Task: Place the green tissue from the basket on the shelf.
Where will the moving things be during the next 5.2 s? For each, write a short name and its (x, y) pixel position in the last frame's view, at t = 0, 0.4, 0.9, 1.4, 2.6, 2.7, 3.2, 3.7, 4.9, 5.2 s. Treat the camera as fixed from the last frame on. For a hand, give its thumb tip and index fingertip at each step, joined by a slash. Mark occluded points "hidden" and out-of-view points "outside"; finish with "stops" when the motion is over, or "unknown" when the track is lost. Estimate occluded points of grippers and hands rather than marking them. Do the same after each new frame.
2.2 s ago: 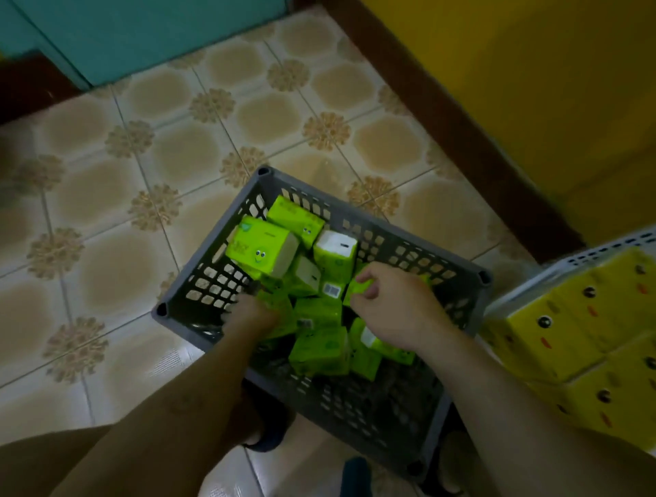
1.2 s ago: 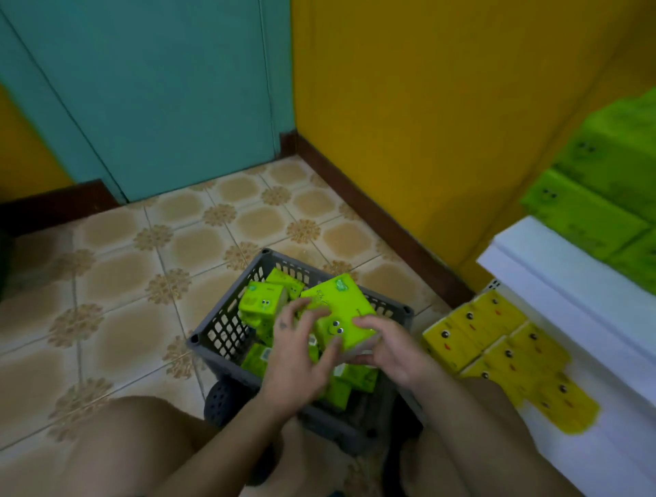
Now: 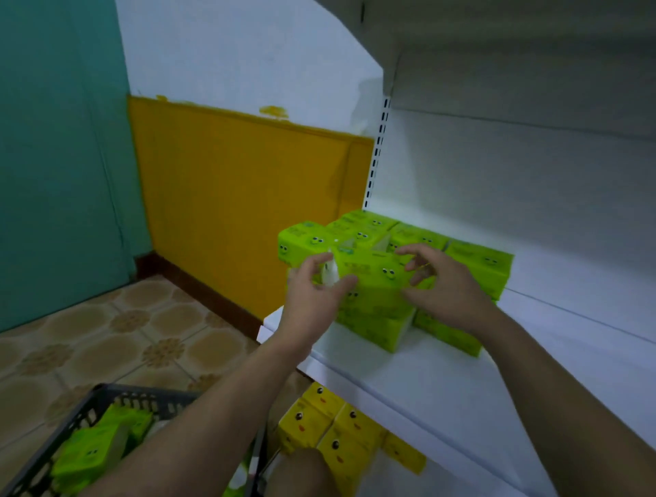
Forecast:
green tissue pack: (374, 282) (383, 289) (405, 260) stops
green tissue pack: outside outside outside outside outside outside outside outside (141, 417) (149, 430)
left hand: (358, 276)/(338, 257) (298, 227)/(281, 227) (320, 242)/(310, 246) (306, 209)/(320, 237) (208, 292)/(228, 295) (176, 321)/(196, 324) (160, 469)/(146, 473) outside (99, 407)/(162, 400) (123, 424)/(164, 396)
right hand: (397, 300)/(388, 259) (390, 320)/(397, 275) (410, 279)/(419, 251) (405, 287)/(440, 274) (210, 327)/(214, 316) (183, 356)/(186, 345) (178, 446)/(180, 436) (166, 433)/(161, 431) (174, 446)/(158, 387) (199, 425)/(198, 373)

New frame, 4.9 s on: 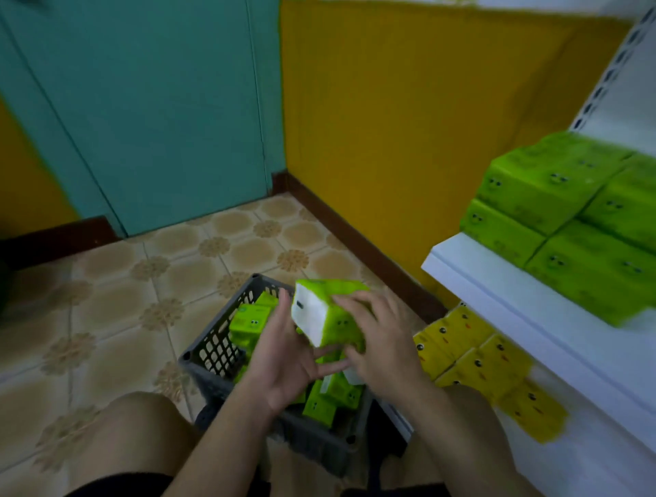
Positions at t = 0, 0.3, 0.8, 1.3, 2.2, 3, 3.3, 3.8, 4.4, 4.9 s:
green tissue pack: (330, 310) (354, 325) (553, 335) outside outside stops
green tissue pack: (250, 324) (250, 324) (250, 324) (250, 324) (250, 324) (252, 320) (252, 323) (304, 297) (501, 266) outside
left hand: (296, 293)/(336, 301) (322, 312)/(345, 298) (495, 290)/(494, 285) (629, 298)/(641, 282) (478, 299)/(487, 290) (268, 316)/(252, 330) (263, 312)/(267, 322) (318, 302)/(318, 303) (510, 251)/(488, 257) (638, 280)/(635, 252)
right hand: (346, 342)/(338, 289) (387, 333)/(390, 285) (583, 321)/(599, 295) outside (492, 349)/(500, 324) (296, 320)/(301, 301) (289, 312)/(296, 297) (299, 319)/(316, 267) (505, 308)/(541, 232) outside

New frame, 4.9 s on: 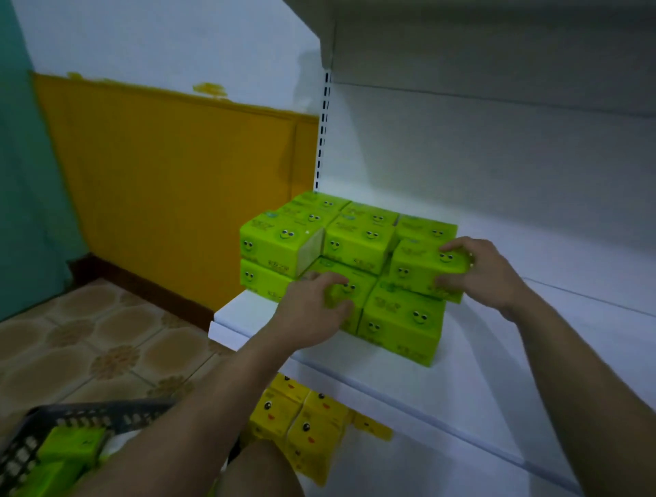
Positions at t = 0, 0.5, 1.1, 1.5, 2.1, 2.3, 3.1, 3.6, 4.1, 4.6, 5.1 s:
green tissue pack: (428, 268) (399, 262) hidden hidden hidden hidden (418, 251) stops
green tissue pack: (210, 447) (210, 447) (210, 447) (210, 447) (196, 456) (158, 437) (165, 400) (309, 300) (342, 262) (335, 262) (335, 262)
left hand: (350, 299)/(347, 278) (313, 298)/(315, 292) (65, 458)/(59, 453) (181, 453)/(160, 465) (181, 449)/(160, 464) (150, 441)/(127, 448) (108, 418)/(110, 401) (253, 276)/(247, 282) (283, 261)/(225, 239) (242, 269)/(216, 256) (113, 414)/(99, 413)
right hand: (433, 285)/(437, 252) (366, 281)/(388, 245) (118, 465)/(122, 433) (190, 400)/(183, 393) (193, 396)/(184, 387) (175, 400)/(184, 390) (174, 406)/(185, 399) (327, 298)/(344, 274) (343, 265)/(372, 284) (314, 259)/(339, 269) (131, 432)/(127, 427)

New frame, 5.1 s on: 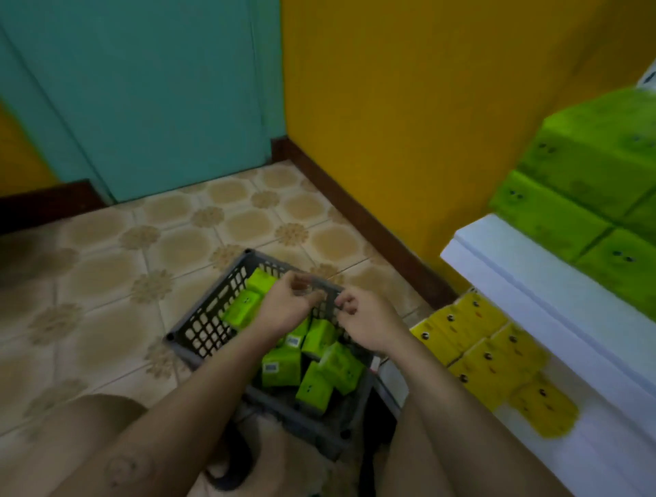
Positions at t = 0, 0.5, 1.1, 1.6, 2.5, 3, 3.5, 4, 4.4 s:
green tissue pack: (340, 367) (344, 356) (337, 338) (341, 306) outside outside outside stops
left hand: (325, 287)/(312, 280) (344, 350)/(319, 346) (326, 327)/(311, 327) (321, 289)/(322, 285) outside outside (435, 261)/(433, 263) (253, 312)/(238, 313) (246, 303)/(248, 314)
right hand: (336, 311)/(334, 305) (345, 280)/(344, 273) (341, 281)/(345, 277) (367, 291)/(368, 293) outside outside (445, 296)/(450, 280) (292, 314)/(300, 302) (286, 286)/(291, 279)

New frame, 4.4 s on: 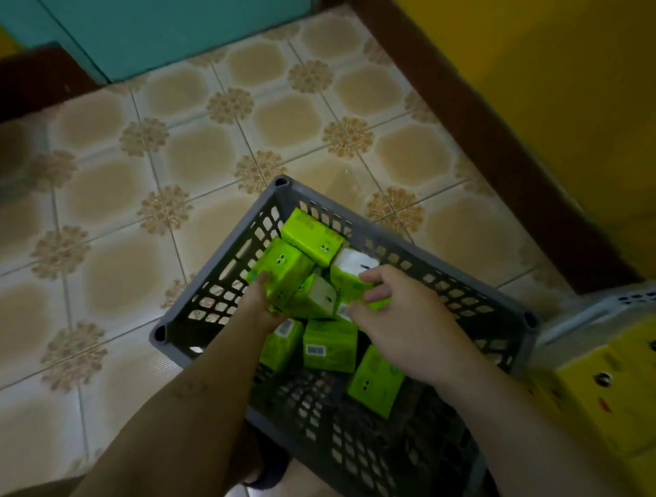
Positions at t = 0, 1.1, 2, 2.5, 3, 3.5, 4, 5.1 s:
green tissue pack: (353, 273) (353, 273) (353, 273) (353, 273) (353, 273) (353, 273) (354, 275) outside

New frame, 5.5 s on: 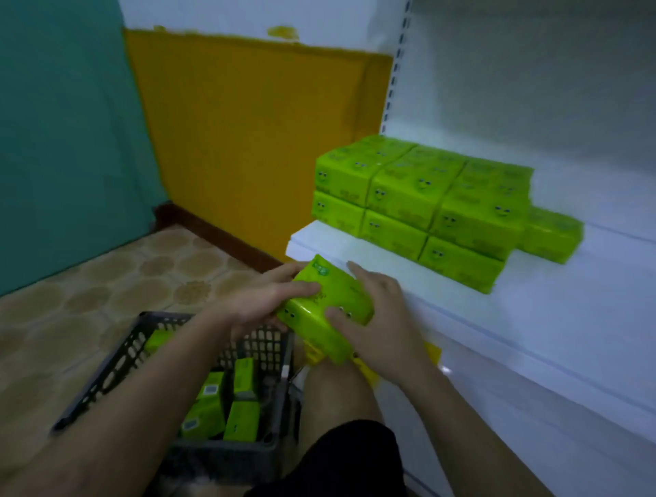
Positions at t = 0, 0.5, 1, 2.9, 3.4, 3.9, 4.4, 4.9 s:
green tissue pack: (325, 307) (558, 314) (514, 254) hidden hidden hidden (544, 255) (544, 255)
green tissue pack: (243, 422) hidden hidden (253, 424) (221, 365) (207, 318) (358, 282) (576, 321)
left hand: (321, 289)/(324, 274) (490, 263)/(479, 220) (454, 257)/(471, 209) (257, 412)/(240, 430) (220, 361)/(207, 367) (192, 319)/(187, 325) (339, 270)/(325, 285) (470, 260)/(471, 204)
right hand: (321, 309)/(347, 260) (557, 342)/(578, 289) (516, 268)/(524, 234) (223, 338)/(221, 330) (224, 344)/(224, 330) (235, 315)/(232, 286) (338, 322)/(368, 251) (564, 337)/(589, 304)

